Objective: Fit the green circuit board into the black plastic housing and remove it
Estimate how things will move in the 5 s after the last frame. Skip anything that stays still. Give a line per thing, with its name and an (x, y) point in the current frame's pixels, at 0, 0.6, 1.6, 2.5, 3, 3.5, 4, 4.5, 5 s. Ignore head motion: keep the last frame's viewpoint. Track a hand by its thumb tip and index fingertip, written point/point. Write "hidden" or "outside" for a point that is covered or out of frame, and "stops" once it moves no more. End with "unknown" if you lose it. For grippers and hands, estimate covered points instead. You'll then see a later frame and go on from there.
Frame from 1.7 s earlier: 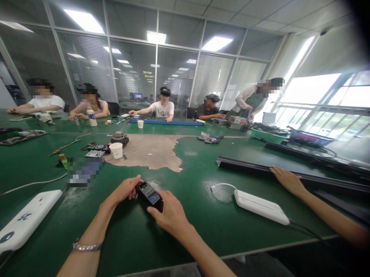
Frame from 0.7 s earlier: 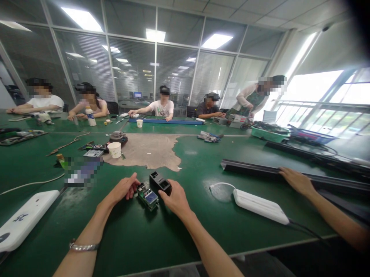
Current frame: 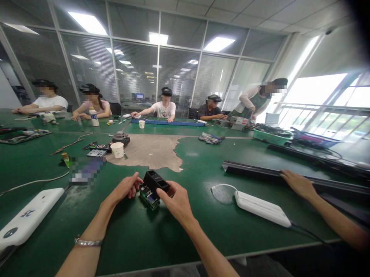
black plastic housing: (157, 183) (149, 193) (162, 178) (162, 182) (149, 192) (149, 197) (156, 179) (162, 184) (163, 183)
right hand: (161, 190)/(162, 186) (153, 203)/(156, 195) (165, 186)/(167, 177) (164, 187)/(166, 181) (151, 198)/(155, 192) (152, 208)/(156, 197) (159, 187)/(161, 179) (166, 191)/(168, 182) (167, 189)/(168, 184)

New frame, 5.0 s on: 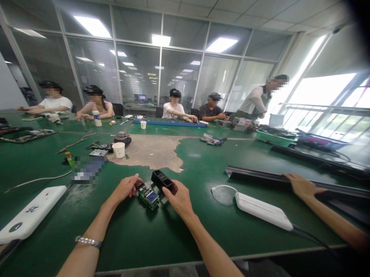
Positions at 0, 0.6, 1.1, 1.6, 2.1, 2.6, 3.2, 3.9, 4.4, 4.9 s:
black plastic housing: (163, 182) (149, 190) (149, 195) (150, 186) (163, 181) (162, 183) (150, 189) (149, 196) (149, 191) (161, 181)
right hand: (167, 188)/(168, 184) (152, 196)/(154, 192) (152, 207)/(156, 199) (153, 196)/(155, 188) (166, 187)/(168, 181) (166, 190)/(169, 181) (154, 197)/(156, 188) (153, 207)/(155, 198) (151, 200)/(153, 192) (163, 186)/(165, 180)

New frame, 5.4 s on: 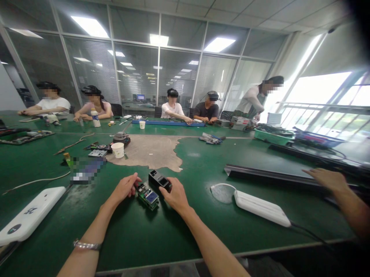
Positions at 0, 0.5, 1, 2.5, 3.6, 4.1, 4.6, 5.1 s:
black plastic housing: (159, 182) (152, 187) (148, 190) (156, 183) (148, 190) (150, 195) (142, 187) (144, 184)
green circuit board with display: (148, 195) (148, 199) (147, 199) (149, 197) (147, 199) (149, 195) (142, 187) (142, 190)
left hand: (137, 175)/(141, 181) (136, 174)/(140, 181) (135, 174)/(140, 179) (135, 173)/(139, 181) (136, 173)/(141, 179) (136, 173)/(142, 178) (135, 172)/(140, 176) (133, 170)/(138, 174)
right hand: (163, 187)/(166, 180) (156, 192)/(158, 186) (152, 199)/(156, 191) (160, 190)/(163, 184) (155, 198)/(158, 193) (153, 210)/(155, 190) (143, 198)/(149, 190) (146, 194)/(149, 185)

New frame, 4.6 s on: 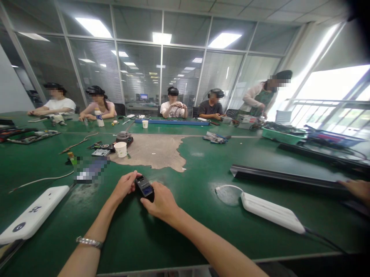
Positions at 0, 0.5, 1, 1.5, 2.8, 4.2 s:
black plastic housing: (145, 188) (146, 185) (160, 178) (159, 179) (146, 188) (160, 179)
right hand: (145, 199)/(151, 191) (148, 195)/(151, 186) (163, 183)/(165, 178) (161, 187)/(166, 176) (147, 196)/(151, 187) (160, 185)/(165, 177)

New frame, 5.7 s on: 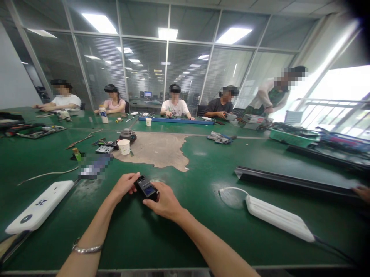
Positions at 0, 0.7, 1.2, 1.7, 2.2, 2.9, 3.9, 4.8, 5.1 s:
black plastic housing: (147, 189) (142, 188) (154, 173) (158, 177) (147, 181) (141, 190) (157, 177) (143, 185) (141, 184)
green circuit board with display: (147, 189) (142, 188) (142, 190) (142, 190) (140, 193) (141, 190) (142, 192) (139, 196) (140, 190)
left hand: (141, 174)/(142, 179) (137, 171)/(140, 177) (135, 170)/(139, 177) (136, 173)/(136, 181) (130, 170)/(132, 179) (135, 174)/(134, 181) (136, 176)/(134, 182) (131, 171)/(132, 181) (130, 170)/(132, 180)
right hand: (146, 202)/(149, 189) (140, 198)/(146, 191) (156, 180)/(158, 173) (159, 184)/(165, 175) (146, 188)/(149, 183) (139, 200)/(145, 181) (157, 182)/(166, 167) (144, 191)/(152, 170) (142, 194)/(149, 171)

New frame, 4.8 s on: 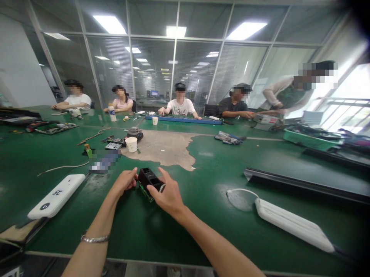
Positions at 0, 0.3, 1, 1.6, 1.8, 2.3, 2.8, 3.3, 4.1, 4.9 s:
black plastic housing: (151, 181) (149, 181) (148, 186) (152, 180) (152, 177) (170, 173) (172, 176) (167, 174) (152, 180) (155, 177)
green circuit board with display: (146, 192) (147, 187) (148, 187) (152, 180) (152, 182) stops
left hand: (139, 167)/(139, 177) (138, 166)/(139, 177) (139, 167)/(140, 175) (144, 168)/(146, 172) (143, 167)/(145, 170) (146, 168)/(148, 172) (147, 167)/(149, 171) (145, 167)/(148, 172) (142, 166)/(146, 170) (146, 168)/(149, 174)
right hand: (152, 187)/(159, 167) (149, 190)/(156, 168) (148, 197)/(155, 172) (150, 189)/(159, 171) (152, 186)/(160, 169) (171, 181)/(179, 166) (172, 183)/(181, 169) (171, 181)/(179, 166) (153, 187)/(164, 168) (156, 188)/(167, 169)

